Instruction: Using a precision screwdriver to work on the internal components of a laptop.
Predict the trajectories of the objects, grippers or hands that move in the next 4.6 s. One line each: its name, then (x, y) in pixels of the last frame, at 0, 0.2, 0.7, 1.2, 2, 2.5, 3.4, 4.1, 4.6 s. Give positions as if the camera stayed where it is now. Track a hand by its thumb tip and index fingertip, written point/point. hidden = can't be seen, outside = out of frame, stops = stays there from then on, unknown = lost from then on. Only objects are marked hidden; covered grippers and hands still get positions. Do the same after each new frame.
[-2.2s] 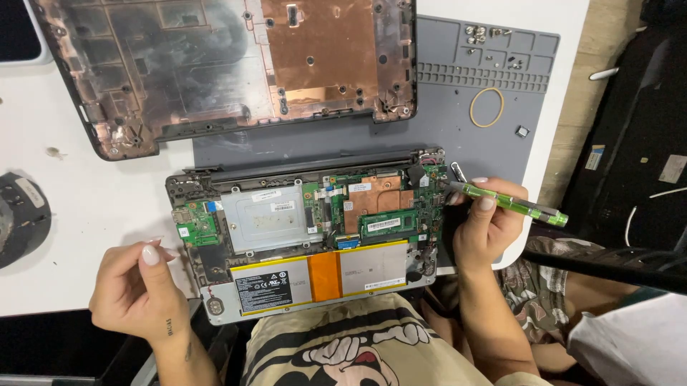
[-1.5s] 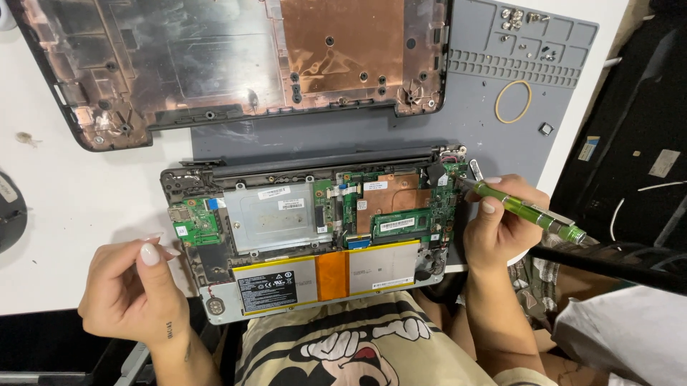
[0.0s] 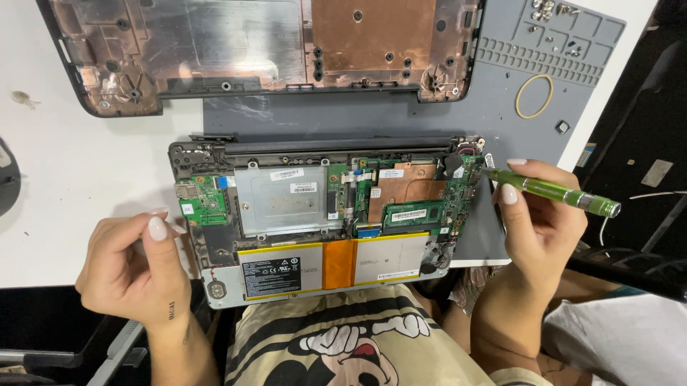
green precision screwdriver: (553, 192) (548, 198) (547, 197) (549, 200) (546, 201) (546, 198) (544, 199) (547, 196) (538, 203)
right hand: (508, 187)/(517, 169) (502, 184)/(524, 177) (509, 191)/(519, 172) (519, 193)/(533, 182) (518, 196)/(529, 178) (504, 180)/(531, 179) (498, 183)/(528, 187) (500, 175)/(529, 178) (497, 186)/(530, 184)

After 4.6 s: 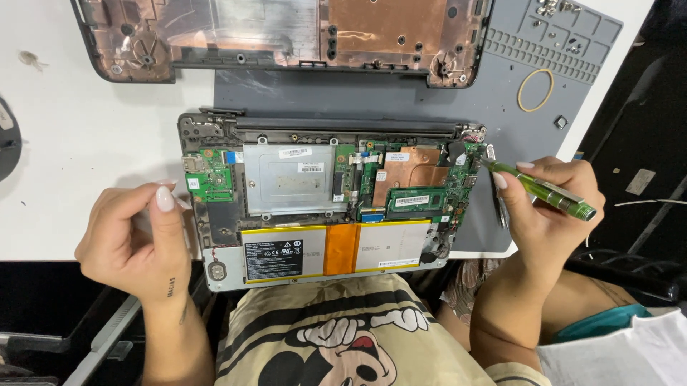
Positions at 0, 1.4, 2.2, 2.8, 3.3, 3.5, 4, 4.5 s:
green precision screwdriver: (539, 190) (546, 179) (549, 180) (545, 179) (543, 182) (539, 183) (537, 180) (606, 195)
left hand: (159, 188)/(163, 189) (343, 257)/(328, 234) (387, 268)/(403, 218) (389, 268)/(401, 218) (387, 267)/(401, 219) (390, 268)/(401, 218) (394, 271)/(406, 220) (398, 272)/(412, 226)
right hand: (499, 173)/(531, 172) (507, 171)/(524, 165) (509, 174)/(526, 162) (502, 167)/(520, 162) (501, 169)/(517, 163) (500, 166)/(515, 164) (503, 162)/(510, 165) (594, 181)/(589, 181)

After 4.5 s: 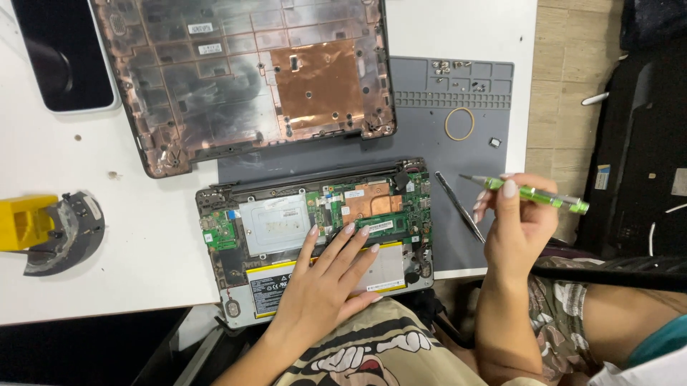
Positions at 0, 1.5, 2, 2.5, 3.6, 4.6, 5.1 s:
green precision screwdriver: (526, 193) (514, 91) (516, 91) (513, 98) (519, 101) stops
right hand: (510, 184)/(512, 185) (496, 84)/(499, 85) (497, 84)/(498, 88) (495, 89)/(495, 96) (506, 85)/(511, 104) (500, 91)/(509, 101) (505, 91)/(513, 100)

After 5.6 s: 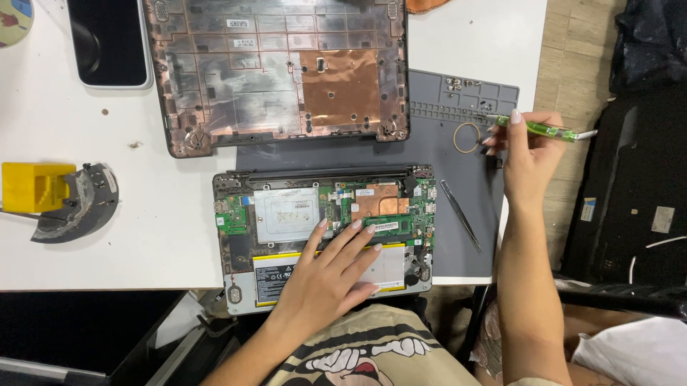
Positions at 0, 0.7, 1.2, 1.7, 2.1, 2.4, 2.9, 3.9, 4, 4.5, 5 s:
green precision screwdriver: (531, 128) (452, 264) (466, 286) (480, 328) (477, 328) (479, 329) (480, 327) (477, 325) (477, 331) (477, 333) (484, 269)
left hand: (379, 287)/(380, 248) (405, 293)/(404, 270) (411, 295)/(410, 290) (408, 295)/(400, 292) (407, 296)/(403, 294) (410, 294)/(401, 292) (407, 295)/(399, 298) (408, 319)/(410, 309) (406, 318)/(409, 309) (410, 330)/(408, 294) (408, 291)/(413, 277)
right hand: (516, 112)/(521, 122) (454, 260)/(438, 262) (472, 285)/(455, 282) (459, 320)/(460, 310) (455, 322)/(458, 311) (456, 322)/(459, 312) (457, 319)/(458, 311) (465, 323)/(459, 312) (464, 329)/(459, 318) (467, 331)/(462, 319) (465, 267)/(473, 253)

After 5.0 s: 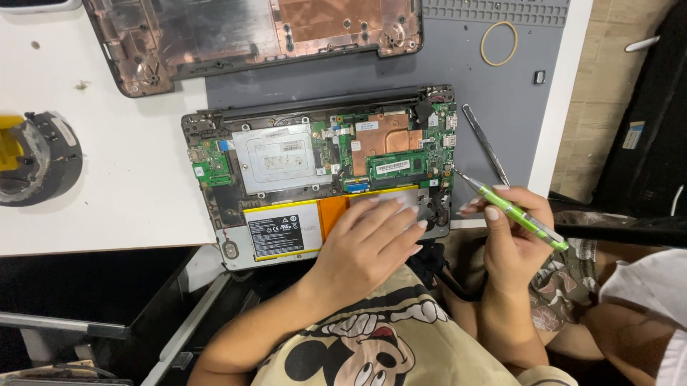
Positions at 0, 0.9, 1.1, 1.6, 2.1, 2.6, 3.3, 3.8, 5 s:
green precision screwdriver: (513, 211) (492, 199) (490, 195) (491, 191) (498, 187) (496, 188) (495, 195) (489, 199) (491, 194)
left hand: (421, 241)/(426, 224) (433, 244)/(434, 205) (433, 244)/(434, 205) (432, 242)/(433, 205) (429, 240)/(432, 204) (424, 231)/(424, 208) (407, 226)/(423, 208) stops
right hand: (489, 209)/(500, 192) (465, 192)/(470, 181) (455, 188)/(472, 180) (452, 186)/(464, 175) (453, 179)/(472, 174) (455, 184)/(467, 177) (458, 188)/(475, 182) (459, 194)/(469, 185) (460, 187)/(484, 183)

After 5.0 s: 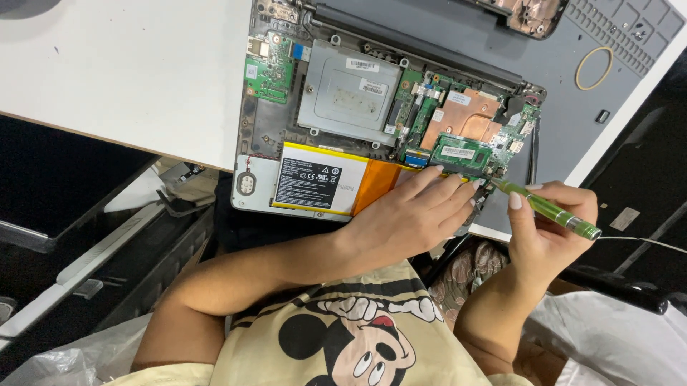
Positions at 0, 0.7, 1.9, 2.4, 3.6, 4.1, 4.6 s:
right hand: (517, 192)/(541, 197) (517, 187)/(538, 196) (515, 197)/(534, 196) (522, 179)/(533, 213) (520, 175)/(529, 209) (511, 173)/(521, 190) (509, 171)/(521, 205)

